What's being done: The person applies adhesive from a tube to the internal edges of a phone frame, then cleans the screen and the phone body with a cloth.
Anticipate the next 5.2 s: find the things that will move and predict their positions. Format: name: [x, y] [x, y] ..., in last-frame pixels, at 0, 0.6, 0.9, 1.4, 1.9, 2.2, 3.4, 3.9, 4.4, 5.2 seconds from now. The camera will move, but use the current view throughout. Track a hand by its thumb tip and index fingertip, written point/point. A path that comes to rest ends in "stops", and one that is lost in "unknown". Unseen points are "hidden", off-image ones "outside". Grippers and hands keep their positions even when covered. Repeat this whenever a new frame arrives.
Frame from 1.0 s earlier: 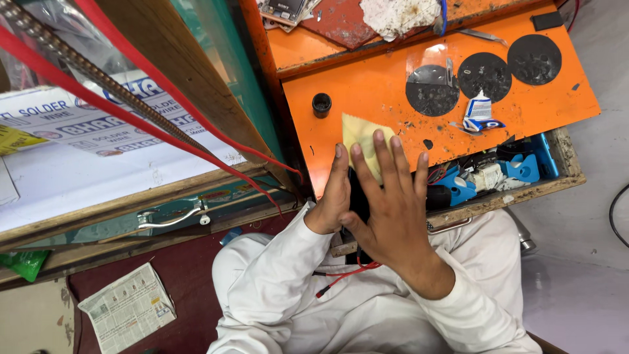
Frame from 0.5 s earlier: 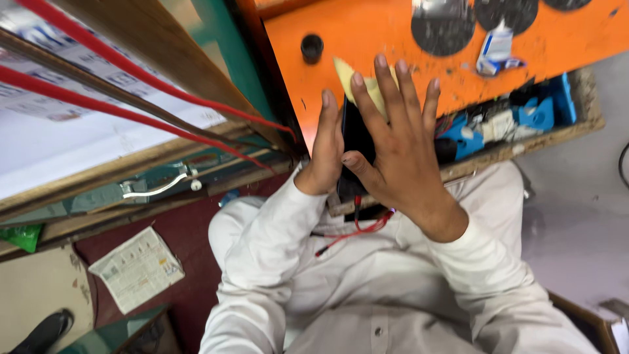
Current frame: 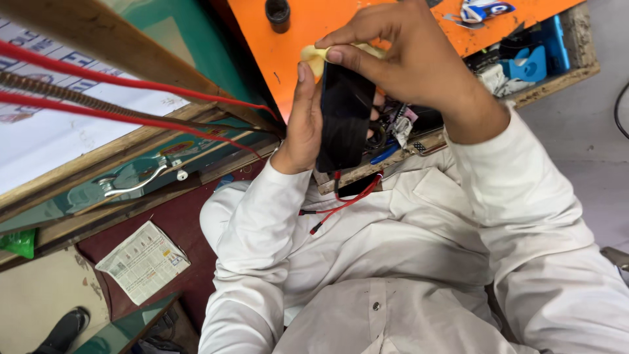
black smartphone: [345, 116] [336, 115] [343, 119] [337, 110] [284, 97] [293, 94] [311, 77] [305, 70] [319, 76] [332, 69]
yellow cleaning cloth: [329, 53] [381, 136] [370, 134] stops
blue and white adhesive tube: [482, 9] [482, 9] [482, 9] [482, 9] [494, 3] [384, 141] stops
checkered rag: hidden hidden hidden hidden hidden hidden [440, 3] [383, 21] [404, 17] [404, 17]
left hand: [295, 67]/[366, 82] [336, 95]/[364, 79] [348, 98]/[376, 79] [353, 94]/[367, 80] [295, 79]/[310, 57] [307, 80]/[322, 60] [306, 63]/[320, 50] [296, 56]/[311, 39] [306, 54]/[319, 35] [329, 63]/[342, 33]
right hand: [341, 52]/[333, 41] [386, 146]/[387, 128] [371, 167]/[372, 144] [403, 133]/[412, 121] [480, 38]/[495, 27] [405, 122]/[423, 96] [422, 45]/[424, 25] [372, 66]/[385, 55] [416, 46]/[419, 41] outside

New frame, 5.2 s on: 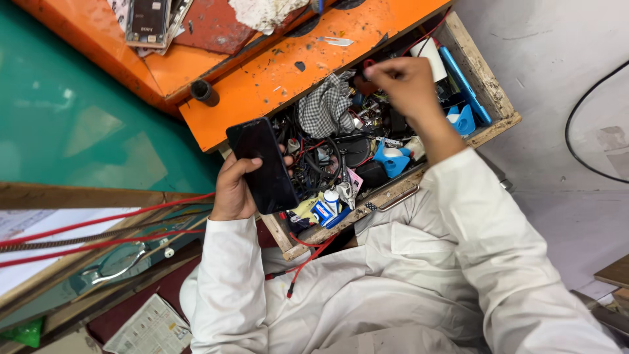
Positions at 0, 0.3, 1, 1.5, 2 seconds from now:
black smartphone: [261, 165] [269, 173] [265, 187] [265, 193] [263, 195]
red rubber band: [369, 65] [393, 112] hidden hidden [358, 274]
left hand: [256, 163]/[266, 135] [267, 163]/[279, 143] [268, 182]/[281, 152] [272, 198]/[279, 151] [270, 202]/[269, 142]
right hand: [369, 73]/[369, 70] [390, 126]/[391, 121] outside outside [355, 280]/[361, 269]

